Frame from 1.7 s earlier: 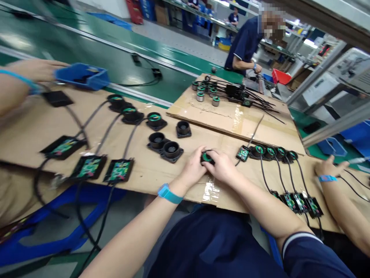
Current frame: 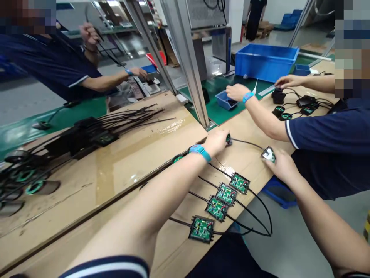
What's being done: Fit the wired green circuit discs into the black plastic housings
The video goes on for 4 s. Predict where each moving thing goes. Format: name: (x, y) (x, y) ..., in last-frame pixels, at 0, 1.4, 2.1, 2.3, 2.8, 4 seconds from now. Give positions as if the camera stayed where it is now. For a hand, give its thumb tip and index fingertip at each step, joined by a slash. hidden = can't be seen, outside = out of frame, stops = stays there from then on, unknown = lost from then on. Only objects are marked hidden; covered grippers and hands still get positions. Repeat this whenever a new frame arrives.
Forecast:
wired green circuit disc: (228, 139) (219, 123) (219, 123) (219, 123) (219, 123) hidden
black plastic housing: (228, 141) (222, 130) (222, 130) (222, 130) (222, 130) hidden
wired disc in black housing: hidden (153, 182) (198, 159) (202, 147) (202, 144) hidden
wired disc in black housing: (178, 161) (167, 174) (206, 154) (210, 145) (211, 141) hidden
wired disc in black housing: hidden (179, 161) (212, 139) (217, 132) (218, 129) (223, 130)
wired disc in black housing: hidden (188, 150) hidden hidden hidden (231, 126)
left hand: (227, 141)/(229, 136) (165, 185)/(165, 182) (205, 160)/(202, 162) (211, 149)/(208, 151) (210, 144)/(209, 146) (225, 131)/(226, 130)
right hand: (264, 156)/(269, 145) (185, 162)/(182, 158) (218, 142)/(218, 140) (224, 135)/(224, 134) (227, 133)/(225, 131) (240, 134)/(233, 122)

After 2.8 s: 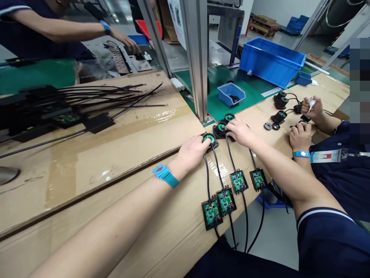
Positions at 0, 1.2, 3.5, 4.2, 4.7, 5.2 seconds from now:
wired disc in black housing: (201, 144) hidden (188, 153) stops
wired disc in black housing: (220, 129) (228, 131) hidden (218, 138) stops
wired disc in black housing: hidden (237, 129) hidden hidden (232, 137) (232, 137)
left hand: (208, 145)/(207, 146) (226, 132)/(227, 131) outside outside outside outside
right hand: (227, 134)/(225, 131) (241, 137)/(235, 122) unknown

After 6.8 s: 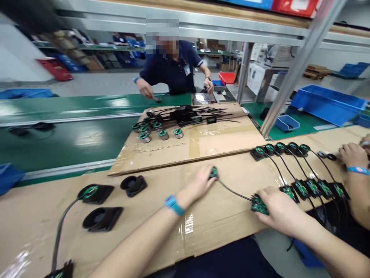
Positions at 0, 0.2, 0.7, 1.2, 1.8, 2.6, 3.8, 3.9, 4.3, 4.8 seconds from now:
black plastic housing: (213, 174) (241, 160) (242, 158) stops
wired green circuit disc: (214, 171) (242, 156) (243, 154) stops
black plastic housing: (134, 185) (134, 185) (135, 181) (143, 181) (143, 201) (147, 203) (141, 203) (131, 209) (116, 206) (104, 210)
wired green circuit disc: (179, 133) (179, 133) (179, 133) (176, 149) (158, 189) (165, 186) (162, 191) (160, 193) (158, 181) (161, 182)
black plastic housing: (102, 219) (102, 219) (102, 219) (102, 219) (102, 219) (102, 219) (102, 219) (102, 219) (104, 213) (95, 224)
left hand: (216, 178)/(215, 168) (243, 164)/(243, 158) (145, 184)/(124, 173) (149, 182)/(138, 176) (147, 199)/(143, 190) (157, 200)/(153, 191) (164, 199)/(152, 186) (161, 205)/(144, 190) (116, 215)/(84, 213) (100, 227)/(82, 225)
right hand: (260, 211)/(260, 203) (275, 200)/(277, 192) (192, 139)/(187, 128) (164, 155)/(164, 147) (144, 201)/(152, 194) (154, 202)/(162, 193) (155, 214)/(153, 199) (153, 211)/(146, 192) (147, 193)/(145, 181) (140, 195)/(146, 185)

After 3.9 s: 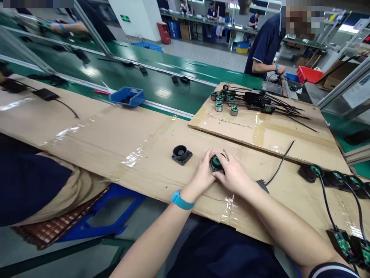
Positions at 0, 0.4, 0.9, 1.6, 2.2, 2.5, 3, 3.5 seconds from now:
black plastic housing: (216, 164) (205, 155) (198, 153) (108, 121) (95, 119) (88, 119) (75, 118) hidden
wired green circuit disc: (217, 161) (216, 151) (217, 152) (151, 130) hidden hidden hidden hidden
black plastic housing: (182, 155) (183, 153) (177, 157) (168, 200) (191, 175) (214, 172) (216, 170) (218, 174)
wired green circuit disc: (234, 110) (234, 110) (234, 110) (234, 110) (232, 110) (243, 117) (237, 171) (223, 171)
left hand: (219, 172)/(213, 152) (190, 159)/(176, 146) (180, 161)/(172, 153) (164, 193)/(155, 179) (189, 175)/(188, 155) (218, 176)/(213, 163) (222, 176)/(216, 164) (217, 178)/(220, 166)
right hand: (217, 173)/(216, 155) (214, 156)/(215, 146) (210, 155)/(214, 149) (143, 135)/(148, 137) (228, 114)/(231, 108) (235, 123)/(238, 115) (232, 176)/(234, 160) (217, 178)/(222, 170)

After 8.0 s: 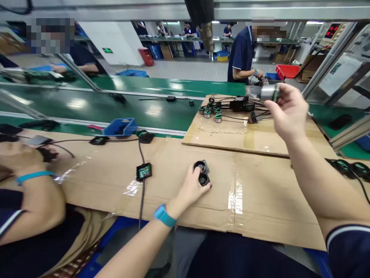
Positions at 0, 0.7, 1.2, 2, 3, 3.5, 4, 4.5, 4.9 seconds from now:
black plastic housing: (203, 179) (221, 183) (226, 187) (227, 176) (154, 143) stops
wired green circuit disc: hidden (228, 179) (226, 182) (229, 172) (152, 141) stops
black plastic housing: (201, 167) (207, 163) (207, 163) (207, 163) (207, 163) (209, 163) (201, 180) stops
wired green circuit disc: (218, 118) (218, 118) (218, 118) (218, 118) (218, 118) (218, 128) (206, 175) stops
left hand: (209, 183)/(203, 173) (227, 187)/(222, 176) (226, 191)/(225, 179) (142, 188)/(122, 186) (126, 174)/(115, 173) (212, 168)/(208, 156) (203, 183)/(200, 172) (201, 187)/(200, 173) (206, 185)/(191, 167)

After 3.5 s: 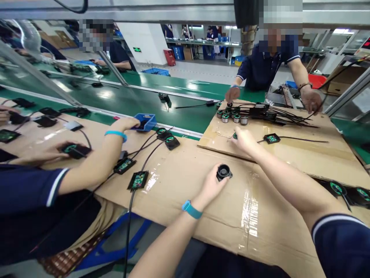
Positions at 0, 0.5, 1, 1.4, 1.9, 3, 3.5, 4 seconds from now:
black plastic housing: (224, 172) (215, 191) (216, 191) (217, 189) (214, 173) (176, 151) hidden hidden
wired green circuit disc: (236, 136) (220, 186) (217, 184) (219, 183) (221, 167) (178, 146) hidden hidden
left hand: (227, 178)/(224, 165) (218, 194)/(216, 183) (214, 198)/(216, 183) (219, 196)/(207, 175) (195, 192)/(191, 180) (198, 167)/(197, 168) outside unknown
right hand: (234, 141)/(235, 133) (219, 193)/(215, 180) (215, 198)/(217, 185) (216, 196)/(212, 184) (212, 183)/(212, 171) (171, 149)/(177, 145) unknown

